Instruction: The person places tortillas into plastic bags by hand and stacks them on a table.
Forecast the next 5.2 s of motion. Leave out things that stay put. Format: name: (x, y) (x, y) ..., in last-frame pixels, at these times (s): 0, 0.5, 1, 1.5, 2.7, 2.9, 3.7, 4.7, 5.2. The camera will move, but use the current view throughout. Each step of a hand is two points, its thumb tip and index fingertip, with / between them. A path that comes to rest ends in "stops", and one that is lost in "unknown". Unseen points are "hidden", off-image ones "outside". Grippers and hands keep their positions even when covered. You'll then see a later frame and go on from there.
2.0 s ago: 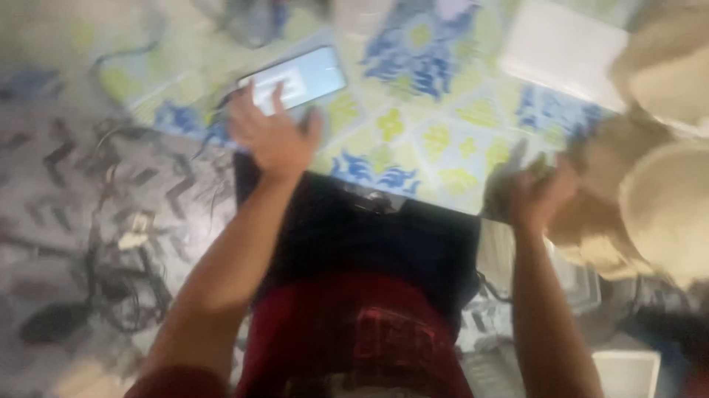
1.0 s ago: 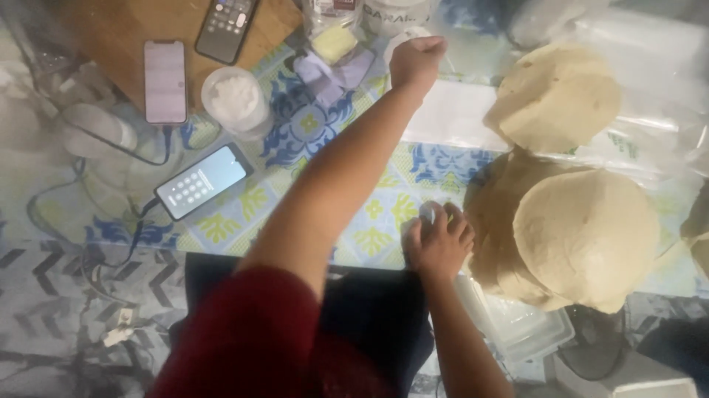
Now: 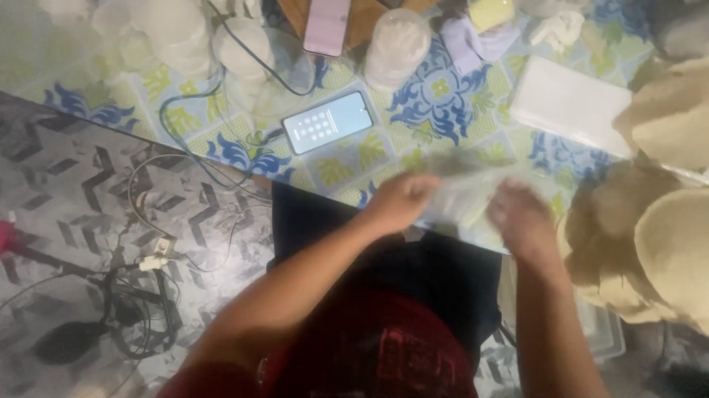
clear plastic sheet: (468, 193) (468, 158) (465, 170) (469, 185) stops
pale round tortilla: (680, 256) (680, 256) (680, 256) (680, 256) (680, 256) (680, 256) (680, 256) outside outside
left hand: (428, 195)/(434, 183) (428, 170)/(422, 136) (422, 177)/(412, 143) (429, 178)/(424, 139) (431, 179)/(423, 139) (429, 176)/(424, 142) (359, 79)/(352, 31) (420, 179)/(426, 158) (425, 190)/(431, 172)
right hand: (507, 194)/(505, 190) (520, 184)/(518, 187) (507, 188)/(527, 189) (491, 189)/(512, 167) (505, 205)/(541, 192) (506, 205)/(541, 192) (542, 133)/(567, 114) (629, 233)/(665, 218) (644, 253)/(648, 251)

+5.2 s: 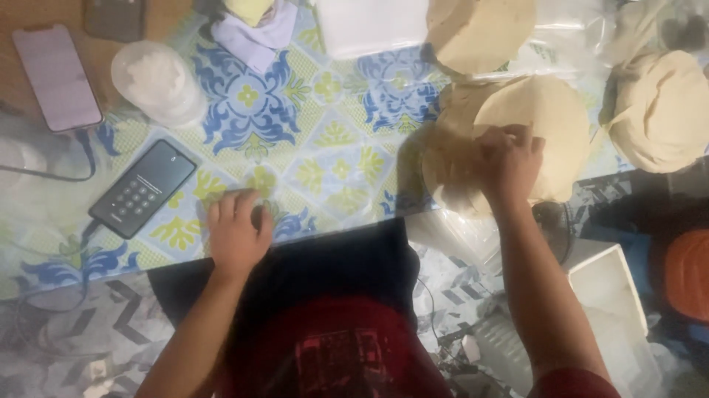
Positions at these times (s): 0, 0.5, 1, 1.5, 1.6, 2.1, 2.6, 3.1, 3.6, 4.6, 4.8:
pale round tortilla: (534, 130) (552, 106) (496, 185) (295, 160) (293, 164) (295, 180) (290, 184) stops
clear plastic sheet: hidden hidden hidden hidden hidden hidden (372, 13) (372, 13) (360, 6) (337, 51) (329, 67)
left hand: (265, 209)/(256, 191) (257, 209)/(247, 191) (318, 227)/(288, 174) (252, 201)/(267, 189) (259, 212)/(271, 200) (290, 156)/(290, 135) (351, 79)/(348, 79) (350, 46)/(344, 37) (331, 5)/outside outside (319, 52)/(308, 28)
right hand: (481, 147)/(483, 144) (575, 102)/(577, 110) (463, 207)/(464, 195) (373, 184)/(358, 179) (360, 197)/(342, 188) (357, 193)/(354, 170) (352, 192)/(357, 167) (350, 194)/(357, 171) (341, 195)/(342, 171) (354, 196)/(354, 175) (378, 175)/(370, 165)

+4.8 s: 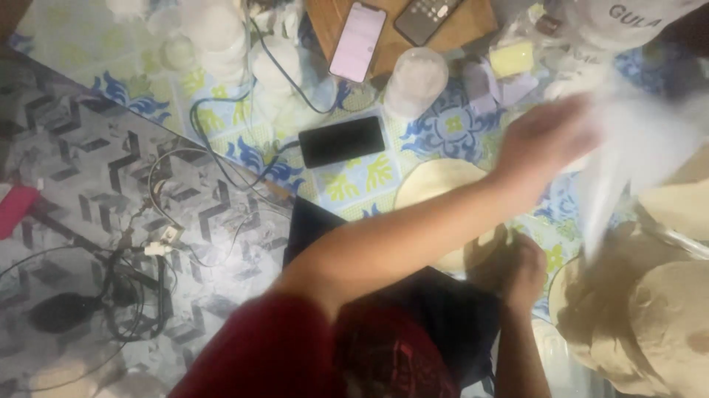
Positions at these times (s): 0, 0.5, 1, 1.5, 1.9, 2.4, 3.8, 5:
clear plastic sheet: (634, 149) (461, 263) (494, 270) (426, 227) (472, 240) (432, 242) (535, 248) (579, 214)
left hand: (593, 130)/(593, 107) (410, 230)/(393, 236) (460, 259)/(438, 267) (419, 208)/(428, 220) (426, 202)/(458, 219) (386, 220)/(390, 222) (506, 252)/(505, 248) (510, 174)/(518, 150)
right hand: (526, 250)/(522, 237) (522, 284)/(493, 273) (556, 268)/(556, 256) (504, 254)/(497, 237) (481, 237)/(445, 218) (474, 272)/(467, 273) (551, 266)/(510, 253) (618, 242)/(608, 196)

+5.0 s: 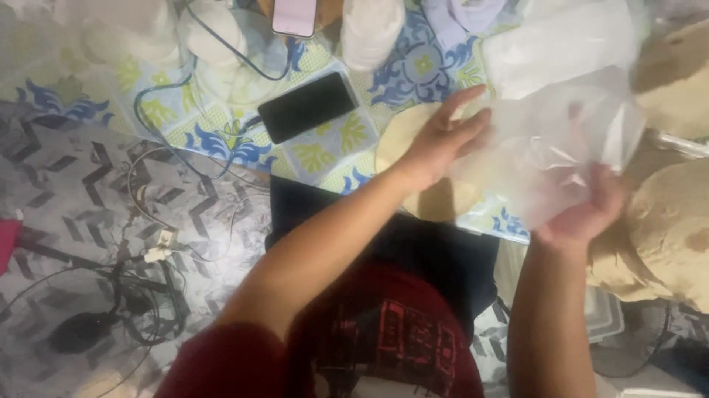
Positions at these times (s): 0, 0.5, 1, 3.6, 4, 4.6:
clear plastic sheet: (559, 149) (449, 152) (448, 153) (449, 148) (449, 148) hidden
tortilla with one brown spot: (676, 230) (676, 230) (676, 230) hidden (670, 299) (452, 146)
left hand: (483, 120)/(487, 92) (402, 143)/(405, 123) (408, 152)/(405, 121) (427, 134)/(421, 97) (494, 227)/(496, 154) (392, 168)/(415, 165)
right hand: (603, 170)/(586, 123) (492, 170)/(498, 185) (486, 162)/(510, 159) unknown

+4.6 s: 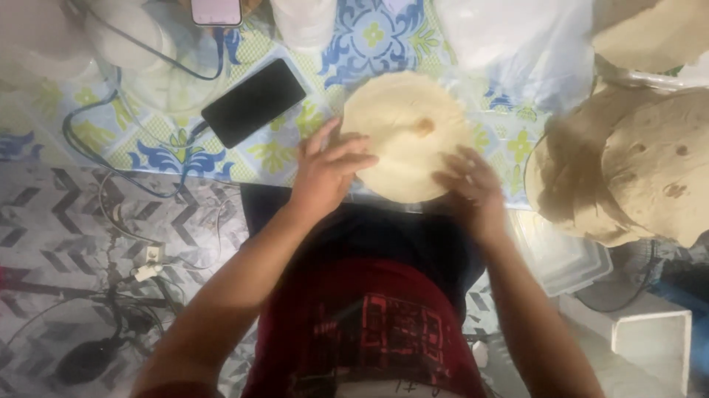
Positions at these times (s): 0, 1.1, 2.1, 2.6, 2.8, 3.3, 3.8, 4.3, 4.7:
clear plastic sheet: (521, 46) (527, 18) (371, 159) (403, 139) (408, 137) (413, 152) (455, 212) (543, 220) (528, 125)
clear plastic sheet: hidden hidden (537, 46) (552, 78) stops
left hand: (351, 169)/(374, 161) (374, 154)/(367, 137) (347, 137)/(376, 128) (362, 126)/(360, 141) (362, 125)/(359, 143) (373, 146)/(345, 113) (468, 196)/(466, 192) (556, 41)/outside (480, 109)/(460, 92)
right hand: (450, 192)/(440, 174) (542, 91)/(540, 104) (494, 125)/(535, 91) (466, 139)/(455, 146) (481, 144)/(468, 148) (468, 162)/(455, 154) (533, 206)/(505, 191) (607, 266)/(580, 252) (625, 139)/(567, 105)

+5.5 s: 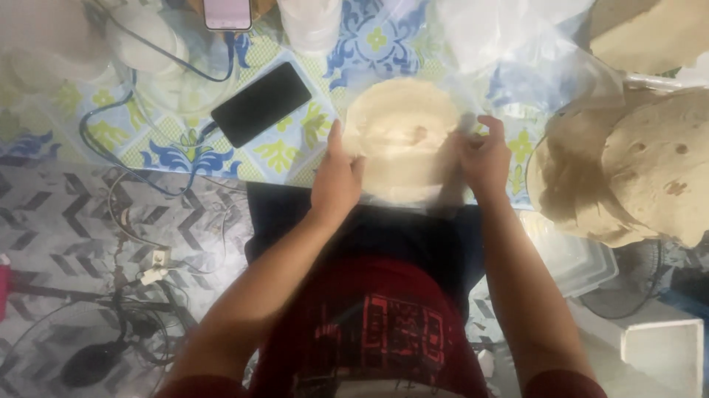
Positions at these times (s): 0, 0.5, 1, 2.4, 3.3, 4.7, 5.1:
tortilla with several brown spots: (662, 166) (662, 166) (695, 173) (708, 179) (693, 195) (691, 205) (688, 204)
left hand: (363, 162)/(332, 123) (386, 157)/(381, 119) (385, 154)/(379, 119) (389, 152)/(384, 118) (525, 169)/(547, 136) (584, 205)/(585, 178) (577, 205)/(579, 173)
right hand: (455, 138)/(482, 120) (460, 157)/(477, 125) (602, 158)/(620, 157) (658, 149)/(666, 143) (623, 148)/(620, 152) (623, 135)/(610, 133) (625, 138)/(613, 132)

